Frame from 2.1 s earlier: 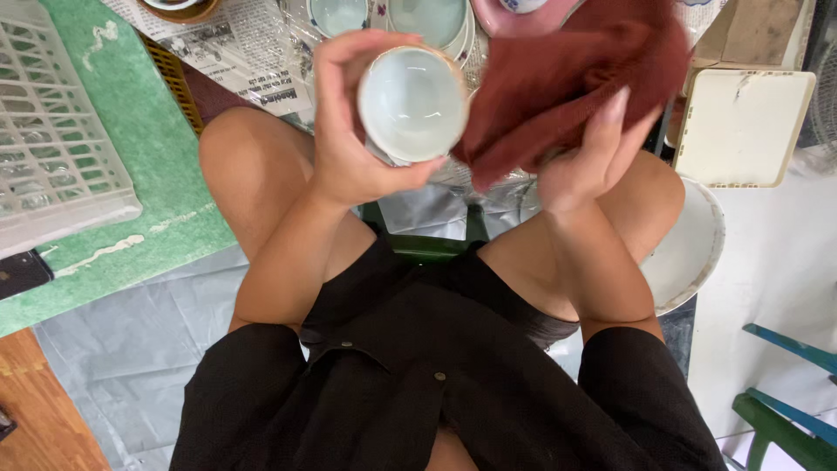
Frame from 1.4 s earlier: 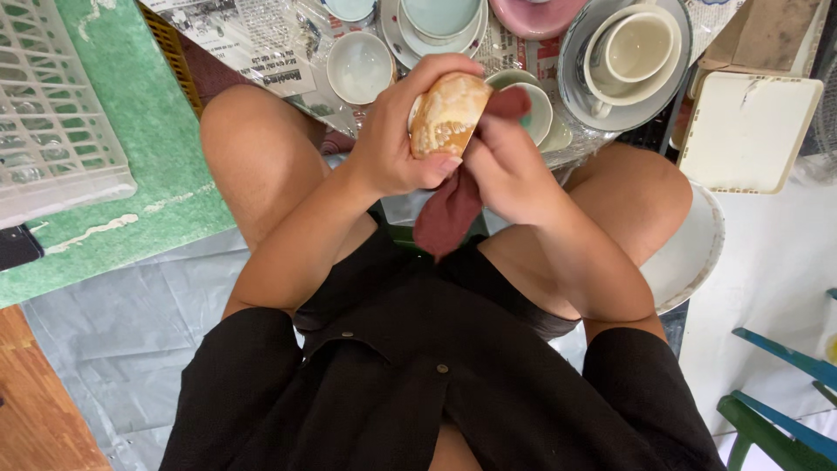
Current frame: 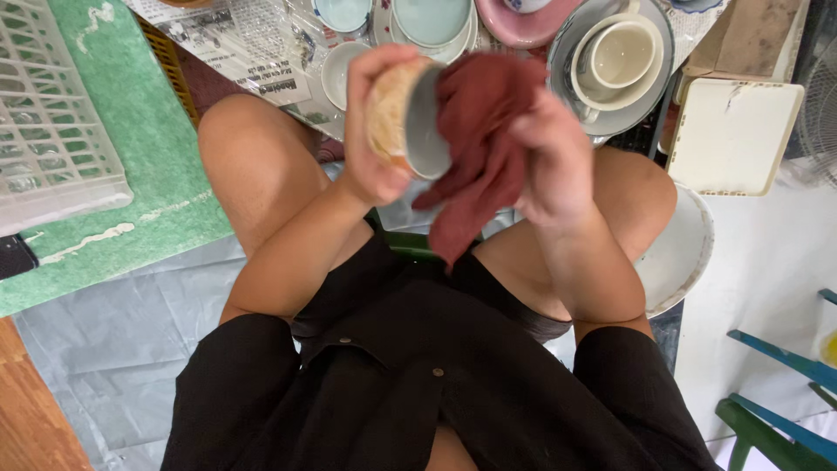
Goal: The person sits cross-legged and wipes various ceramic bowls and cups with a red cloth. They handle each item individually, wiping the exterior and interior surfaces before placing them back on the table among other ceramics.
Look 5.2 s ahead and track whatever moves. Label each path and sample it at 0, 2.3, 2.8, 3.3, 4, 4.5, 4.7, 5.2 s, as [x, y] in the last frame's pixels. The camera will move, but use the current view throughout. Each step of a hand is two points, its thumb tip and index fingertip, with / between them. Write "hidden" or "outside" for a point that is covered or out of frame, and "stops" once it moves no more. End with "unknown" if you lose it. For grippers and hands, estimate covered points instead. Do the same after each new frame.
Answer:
red cloth: [481, 144] [444, 147] [444, 143] [499, 94] [511, 73] [594, 97] [715, 218] [771, 414]
orange patterned cup: [408, 118] hidden hidden hidden hidden hidden outside outside
orange patterned cup: [340, 73] [340, 73] [340, 73] [340, 73] [353, 70] [516, 111] [794, 207] [743, 312]
right hand: [523, 124]/[476, 85] [518, 123]/[470, 119] [517, 121]/[467, 122] [608, 61]/[525, 26] [616, 31]/outside [729, 77]/[697, 31] [808, 239]/[812, 186] [833, 438]/outside

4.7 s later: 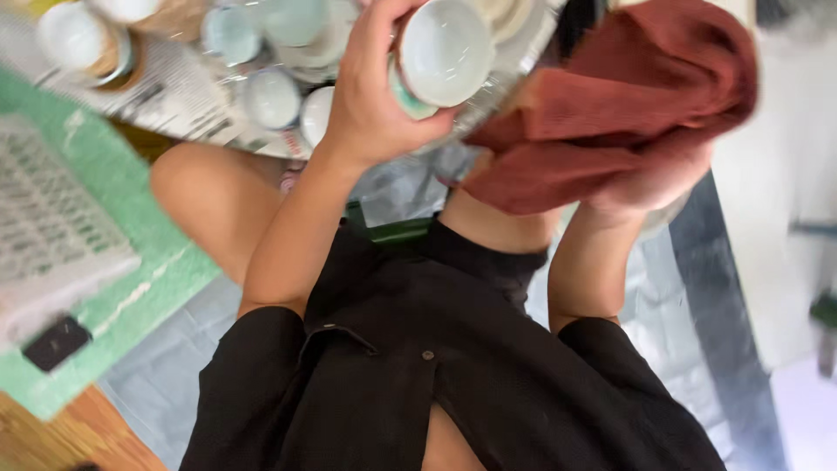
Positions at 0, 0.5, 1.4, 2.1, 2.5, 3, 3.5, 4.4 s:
red cloth: [621, 111] [799, 308] [690, 130] [319, 104] [315, 78] [380, 103] [404, 32] [410, 79]
orange patterned cup: [442, 55] [697, 198] [595, 149] [231, 84] [236, 103] [256, 66] [301, 82] [270, 83]
left hand: [458, 98]/[419, 13] [674, 184]/[713, 182] [554, 190]/[571, 94] [301, 111]/[277, 28] [233, 76]/[319, 51] [305, 105]/[298, 29] [388, 146]/[289, 43] [335, 160]/[271, 42]
right hand: [715, 98]/[703, 42] outside [653, 194]/[623, 140] [323, 116]/[306, 86] [325, 135]/[309, 112] [399, 138]/[392, 115] [449, 43]/outside [457, 22]/[407, 15]

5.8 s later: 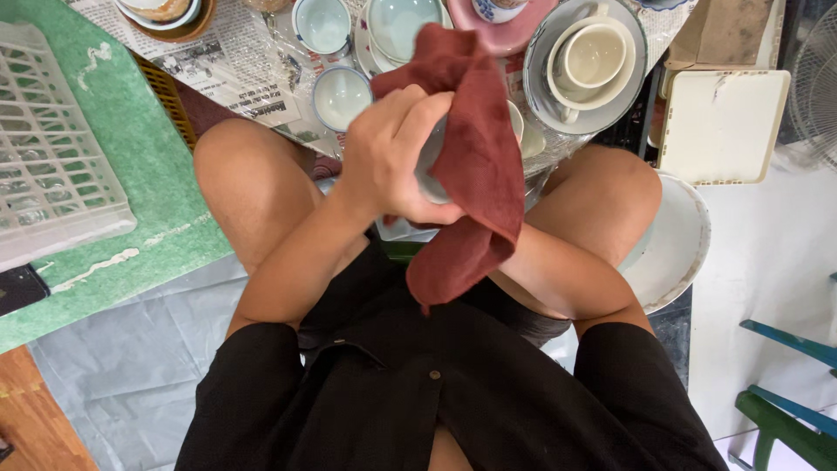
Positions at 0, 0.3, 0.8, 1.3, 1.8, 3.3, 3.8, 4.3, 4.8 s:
red cloth: [473, 157] [478, 142] [450, 135] [460, 131] [424, 142] [465, 134] [450, 128] [411, 152] [436, 141]
orange patterned cup: [433, 164] [439, 144] [424, 130] [404, 130] hidden [427, 135] [417, 152] [407, 151] [396, 151]
left hand: [473, 191]/[446, 98] [467, 220]/[450, 109] [470, 143]/[437, 87] [436, 193]/[428, 55] [425, 203]/[414, 80] [460, 196]/[417, 69] [426, 179]/[437, 111] [418, 164]/[399, 109] [447, 185]/[433, 99]
right hand: [446, 172]/[466, 101] [448, 177]/[470, 105] [440, 162]/[450, 102] [454, 139]/[441, 54] [468, 85]/[400, 98] [426, 147]/[438, 86] [457, 121]/[429, 78] [423, 207]/[405, 101] [464, 91]/[412, 88]

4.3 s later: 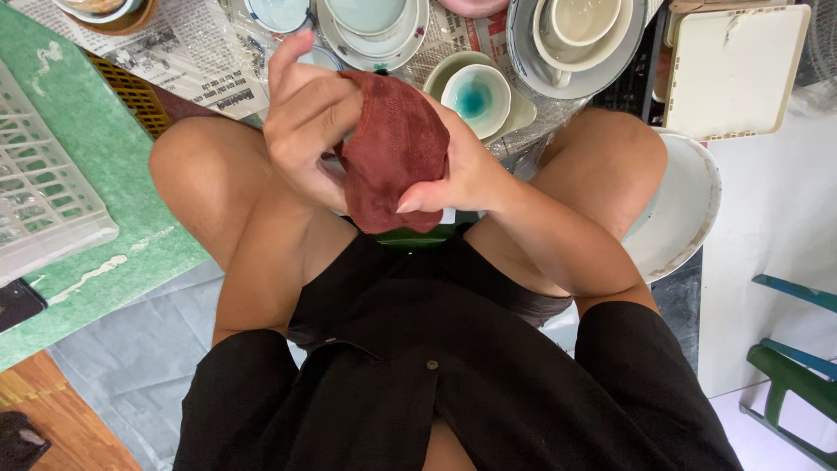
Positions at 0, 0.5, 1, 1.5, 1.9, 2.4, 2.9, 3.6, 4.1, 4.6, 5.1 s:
red cloth: [390, 147] [418, 132] [405, 139] [616, 68] [406, 86] [403, 108] [402, 121] [467, 80] [341, 131] [352, 145] [384, 95]
orange patterned cup: [385, 147] [372, 148] [360, 143] [397, 141] [366, 116] [357, 131] [344, 126] [351, 126] [349, 131] [346, 135] [344, 139]
left hand: [398, 159]/[371, 102] [431, 179]/[405, 89] [403, 185]/[358, 74] [394, 200]/[382, 82] [362, 144]/[384, 51] [329, 146]/[380, 69] [327, 141]/[363, 69] [338, 171]/[348, 56] [385, 114]/[373, 48] [409, 187]/[377, 74] [394, 186]/[365, 63]
right hand: [406, 205]/[380, 92] [442, 76]/[388, 76] [423, 81]/[404, 115] [615, 113]/[612, 47] [380, 179]/[393, 122] [372, 196]/[400, 164] [387, 182]/[387, 164] [495, 67]/[487, 36] [381, 178]/[371, 133] [397, 211]/[387, 179] [394, 179]/[384, 161]

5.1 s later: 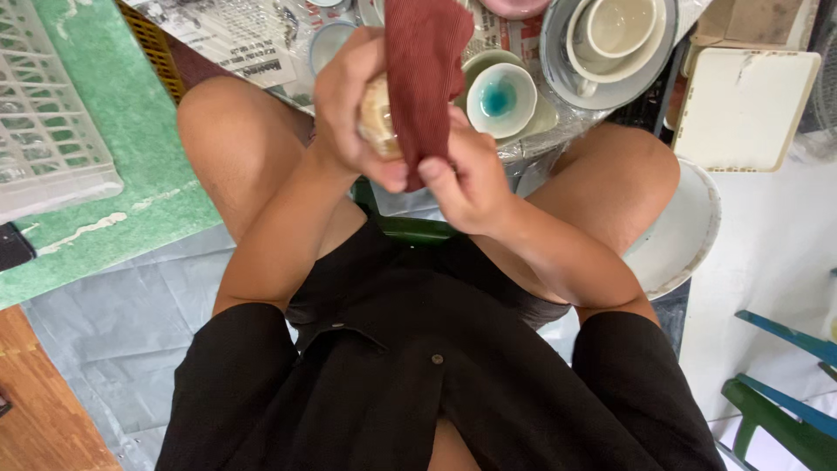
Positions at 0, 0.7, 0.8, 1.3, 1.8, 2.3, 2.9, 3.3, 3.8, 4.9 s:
red cloth: [422, 79] [418, 107] [412, 98] [431, 93] [495, 67] [475, 28] [404, 62] [408, 91] [459, 84] [495, 134]
orange patterned cup: [378, 118] [364, 102] [366, 108] [388, 130] [377, 98] [419, 89] [443, 121] [456, 138] [437, 107] [405, 103]
left hand: [422, 171]/[410, 43] [358, 99]/[421, 57] [358, 96]/[405, 45] [360, 101]/[415, 55] [394, 172]/outside [448, 155]/[370, 11] [420, 125]/[451, 93] [460, 178]/[468, 92] [429, 62]/[483, 76] [424, 146]/[402, 38]
right hand: [423, 164]/[411, 146] [386, 175]/[381, 149] [391, 171]/[386, 151] [429, 154]/[440, 143] [572, 167]/[520, 51] [493, 127]/[462, 67] [433, 172]/[407, 149] [511, 113]/[491, 55] [446, 164]/[451, 77] [535, 17]/[427, 21]

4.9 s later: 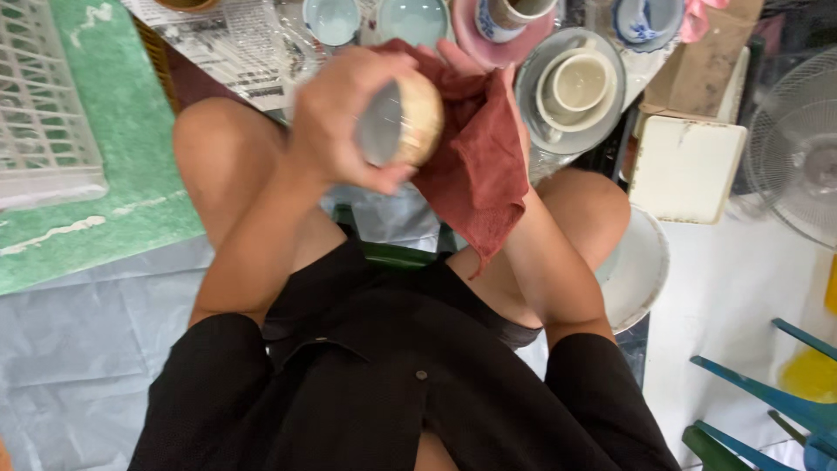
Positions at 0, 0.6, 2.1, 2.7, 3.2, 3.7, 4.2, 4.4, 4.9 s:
red cloth: [473, 150] [488, 136] [474, 139] [483, 132] [510, 127] [538, 267] [545, 250] [523, 217] [668, 206]
orange patterned cup: [399, 120] [257, 34] [280, 42] [257, 49] stops
blue-rimmed white cup: [342, 89] [342, 89] [342, 89] [350, 94] [341, 87] [692, 189] [695, 278] [693, 285] hidden
left hand: [413, 157]/[401, 65] [280, 53]/[237, 5] [272, 66]/[270, 22] [354, 130]/[340, 58] [348, 114]/[316, 45] [601, 187]/[641, 116] [641, 273]/[657, 280] [632, 276]/[648, 284] [622, 218]/[648, 138]
right hand: [507, 59]/[422, 55] [496, 81]/[427, 49] [480, 80]/[450, 43] [476, 73]/[457, 39] [497, 85]/[488, 53] [541, 224]/[550, 197] [558, 222]/[557, 197] [540, 199]/[538, 176] [669, 208]/[755, 157]

